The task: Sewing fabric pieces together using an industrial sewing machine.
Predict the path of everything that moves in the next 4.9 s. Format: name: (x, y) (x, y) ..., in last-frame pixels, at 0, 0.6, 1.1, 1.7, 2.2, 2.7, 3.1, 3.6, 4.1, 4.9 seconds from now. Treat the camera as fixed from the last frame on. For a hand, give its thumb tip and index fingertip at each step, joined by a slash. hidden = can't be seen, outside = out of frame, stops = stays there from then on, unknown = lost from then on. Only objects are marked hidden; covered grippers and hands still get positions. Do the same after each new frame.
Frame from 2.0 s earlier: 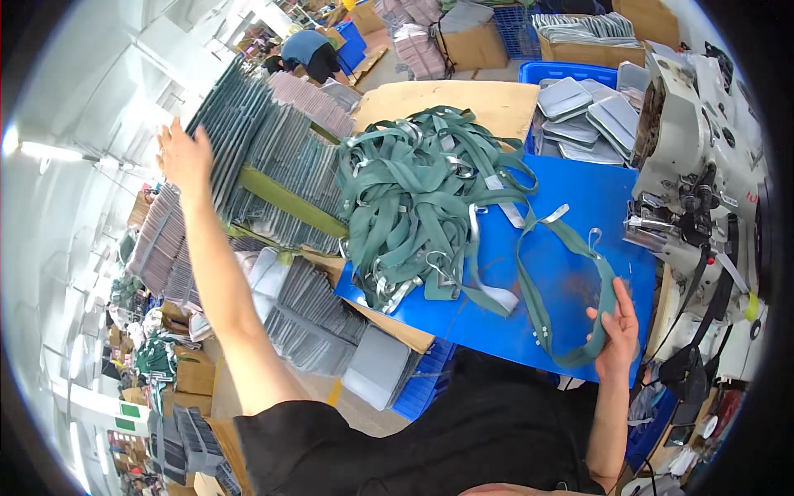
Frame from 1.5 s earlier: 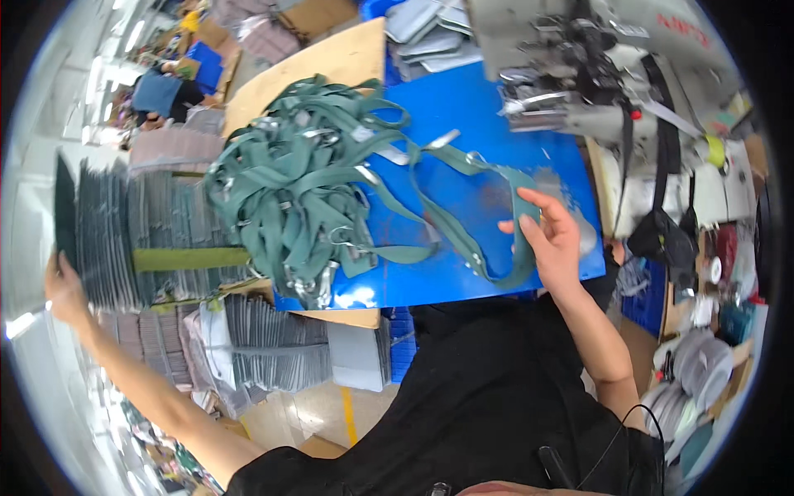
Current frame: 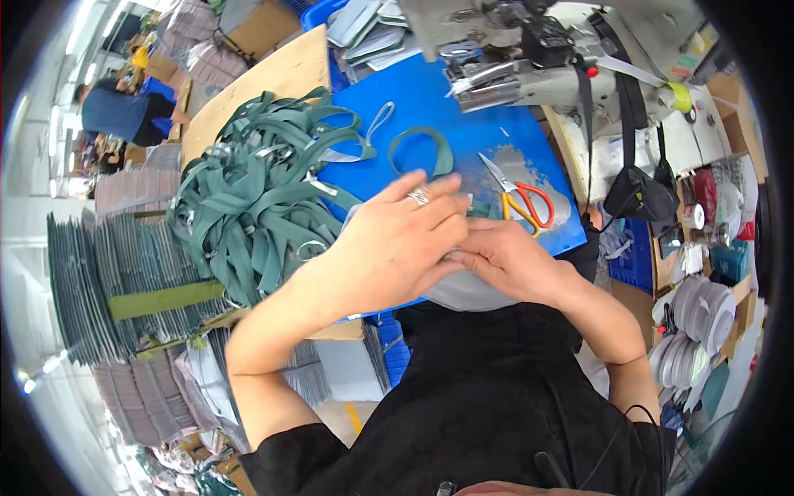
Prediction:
green zipper band with grey ribbon loop: (434, 161) (431, 195) (445, 197) (445, 198) (455, 183) hidden hidden hidden hidden (475, 168)
green and grey fabric panel with mesh pocket: (462, 275) (447, 252) (460, 256) (451, 258) (445, 236) (411, 195) (402, 192) (392, 173) (416, 143) (391, 104)
left hand: (445, 244)/(441, 216) (392, 208)/(378, 201) (384, 200)/(373, 193) (379, 198)/(361, 193) (383, 155)/(366, 152) (380, 82)/(385, 67) (368, 71)/(376, 53) (372, 60)/(382, 36) (423, 238)/(466, 188) (385, 146)/(447, 122)
right hand: (462, 250)/(466, 246) (468, 236)/(482, 219) (478, 241)/(471, 219) (476, 244)/(478, 231) (470, 222)/(471, 217) (460, 152)/(452, 156) (458, 127)/(448, 136) (459, 103)/(450, 115) (466, 108)/(452, 116) (456, 127)/(446, 116)

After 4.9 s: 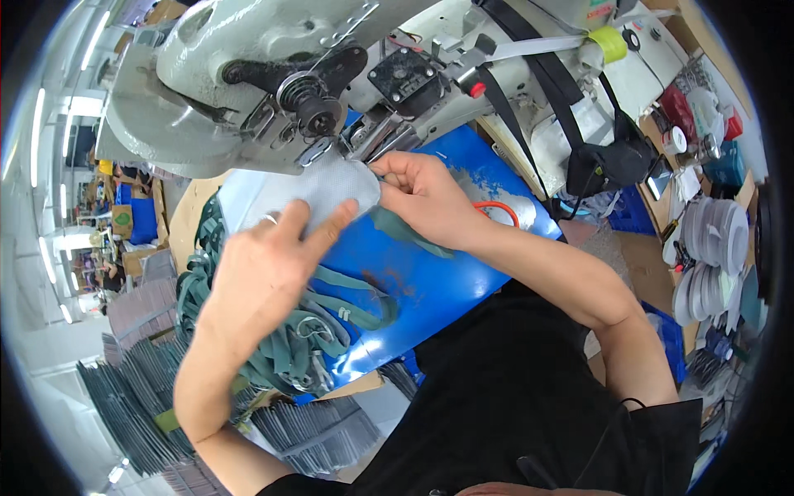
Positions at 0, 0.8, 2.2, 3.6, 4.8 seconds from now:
green zipper band with grey ribbon loop: (399, 228) (383, 212) (381, 212) (457, 282) (378, 214)
green and grey fabric panel with mesh pocket: (298, 201) (293, 243) (264, 196) (356, 264) (299, 180)
left hand: (304, 249)/(350, 203) (350, 220)/(347, 172) (296, 223)/(327, 179) (379, 354)/(426, 309) (301, 222)/(325, 177)
right hand: (370, 192)/(358, 182) (365, 192)/(355, 183) (369, 189)/(361, 178) (458, 295)/(436, 266) (366, 185)/(358, 176)

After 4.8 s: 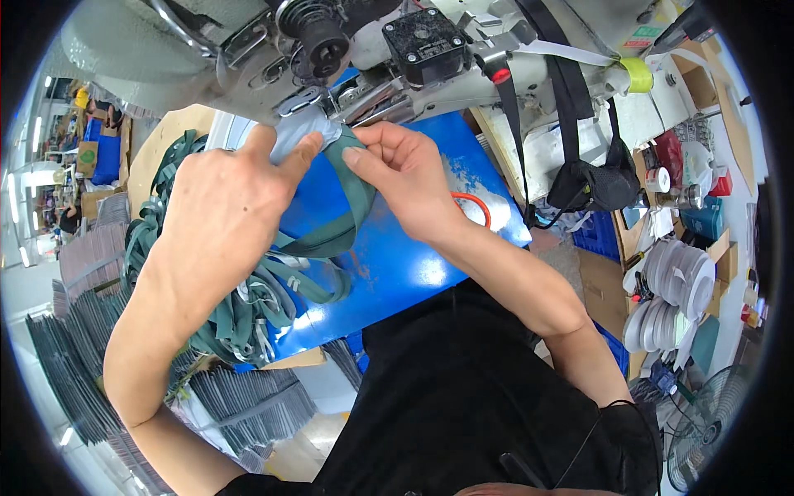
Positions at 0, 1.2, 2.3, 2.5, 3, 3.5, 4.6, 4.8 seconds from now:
green zipper band with grey ribbon loop: (355, 188) (372, 228) (374, 193) (355, 172) (324, 165) (338, 163) (361, 164) (361, 154)
green and grey fabric panel with mesh pocket: (275, 136) (325, 195) (302, 163) (300, 148) (298, 169) (292, 213) (360, 238) (383, 235)
left hand: (269, 184)/(305, 138) (342, 272)/(327, 226) (339, 214)/(368, 182) (326, 187)/(350, 153) (289, 189)/(301, 131) (284, 181)/(316, 145) (344, 172)/(335, 141) (355, 165)/(343, 140)
right hand: (348, 155)/(340, 143) (401, 255)/(385, 232) (372, 203)/(371, 202) (354, 177)/(353, 179) (335, 148)/(333, 144) (347, 165)/(340, 153) (352, 146)/(346, 144) (364, 163)/(356, 150)

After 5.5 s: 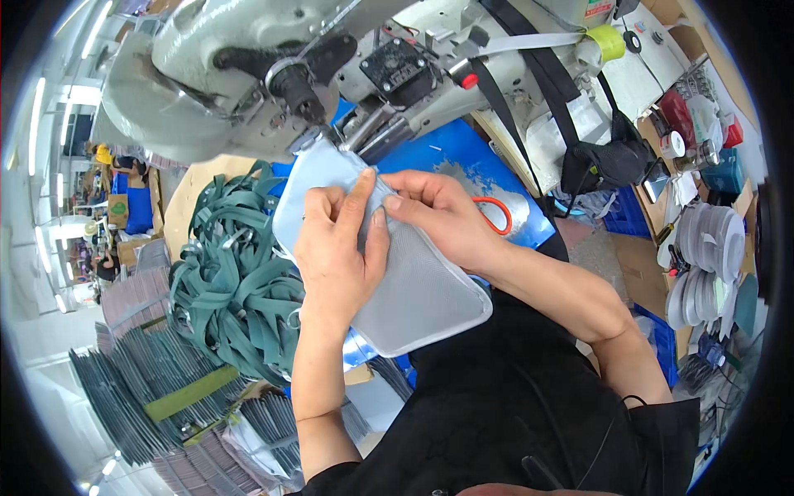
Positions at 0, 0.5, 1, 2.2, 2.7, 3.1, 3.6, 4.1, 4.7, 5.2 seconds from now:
green and grey fabric panel with mesh pocket: (385, 254) (355, 237) (339, 238) (303, 206) (305, 194) (316, 239) (303, 256) (296, 266) (354, 298) (340, 298)
scissors with red and yellow handles: (481, 211) (481, 211) (481, 211) (481, 211) (481, 211) (481, 211) (475, 220) (419, 234) (480, 210) (480, 210)
left hand: (377, 216)/(371, 174) (301, 231)/(278, 207) (277, 258)/(257, 231) (244, 206)/(224, 183) (259, 212)/(229, 193) (296, 268)/(267, 253) (269, 286)/(239, 273) (267, 308)/(223, 293) (315, 336)/(269, 291) (312, 344)/(246, 308)
right hand: (386, 201)/(368, 190) (363, 164)/(347, 170) (455, 79)/(429, 107) (421, 157)/(404, 141) unknown

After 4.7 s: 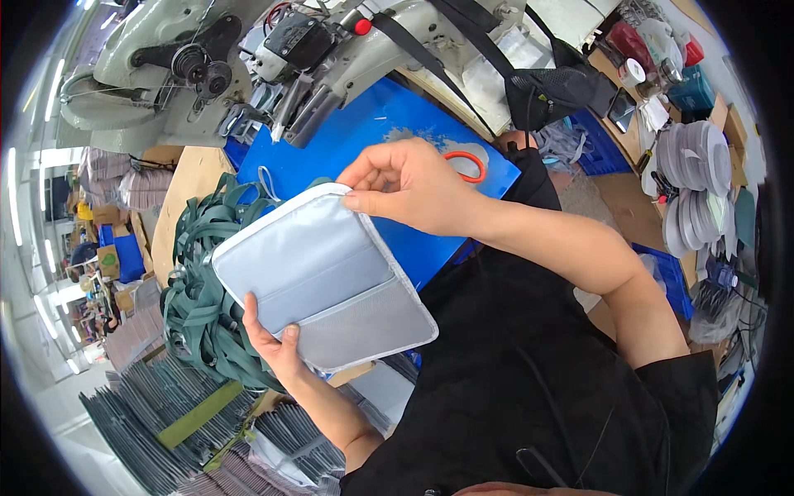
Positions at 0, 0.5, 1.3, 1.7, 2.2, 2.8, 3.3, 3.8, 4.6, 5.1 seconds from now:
green zipper band with grey ribbon loop: hidden hidden (403, 214) (408, 245) (419, 255) (428, 256) (424, 253) (425, 253) (432, 241) (427, 242)
green and grey fabric panel with mesh pocket: (323, 279) (307, 281) (416, 279) (414, 292) (409, 297) (414, 297) (413, 298) (414, 296) (414, 293) (419, 287)
left hand: (296, 328)/(247, 294) (294, 336)/(226, 313) (385, 231)/(379, 207) (386, 258)/(384, 231) (391, 254)/(397, 254) (398, 264)/(405, 260) (413, 275)/(414, 252) (426, 269)/(421, 258) (409, 274)/(396, 269) (412, 256)/(423, 246)
right hand: (349, 206)/(340, 197) (349, 188)/(348, 187) (411, 221)/(389, 187) (410, 250)/(400, 236) (391, 222)/(406, 257) (393, 215)/(406, 246) (393, 214)/(392, 238) (389, 202)/(392, 238) (418, 227)/(408, 222) (397, 223)/(410, 236)

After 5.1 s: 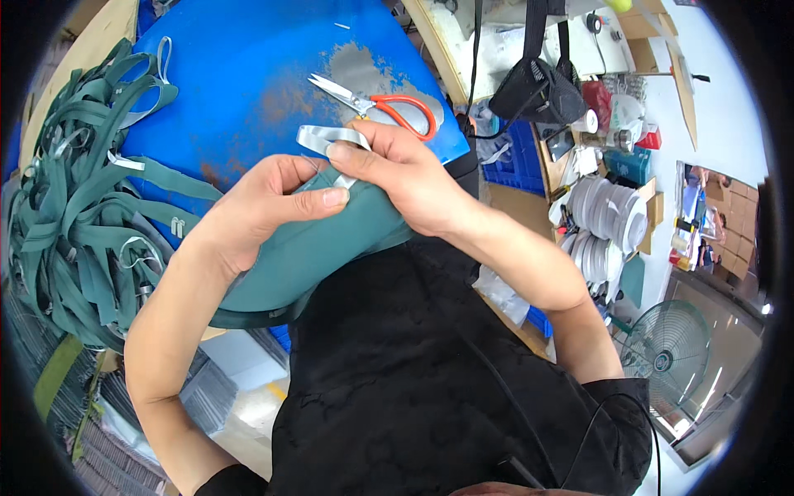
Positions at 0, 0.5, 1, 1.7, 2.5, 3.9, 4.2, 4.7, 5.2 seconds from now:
green zipper band with grey ribbon loop: (347, 186) (343, 194) (287, 156) (252, 150) (231, 171) (231, 171) (231, 171) (205, 179) (248, 187)
green and grey fabric panel with mesh pocket: (316, 242) (317, 247) (304, 224) (274, 206) (266, 198) (266, 198) (266, 198) (221, 170) (243, 176)
plain grey fabric panel with green back: (243, 362) (243, 362) (243, 362) (243, 362) (236, 355) (208, 355) (282, 241) (257, 236) (287, 233)
left hand: (345, 198)/(351, 189) (343, 203)/(358, 197) (254, 183)/(252, 159) (176, 234)/(155, 224) (236, 321)/(225, 315) (149, 392)/(130, 359) (187, 222)/(188, 220) (148, 235)/(147, 227) (163, 259)/(143, 267)
right hand: (333, 146)/(340, 169) (340, 158)/(329, 170) (361, 132)/(354, 120) (334, 123)/(327, 98) (297, 177)/(275, 173) (233, 316)/(220, 292) (285, 177)/(299, 166) (274, 168)/(278, 154) (372, 175)/(398, 146)

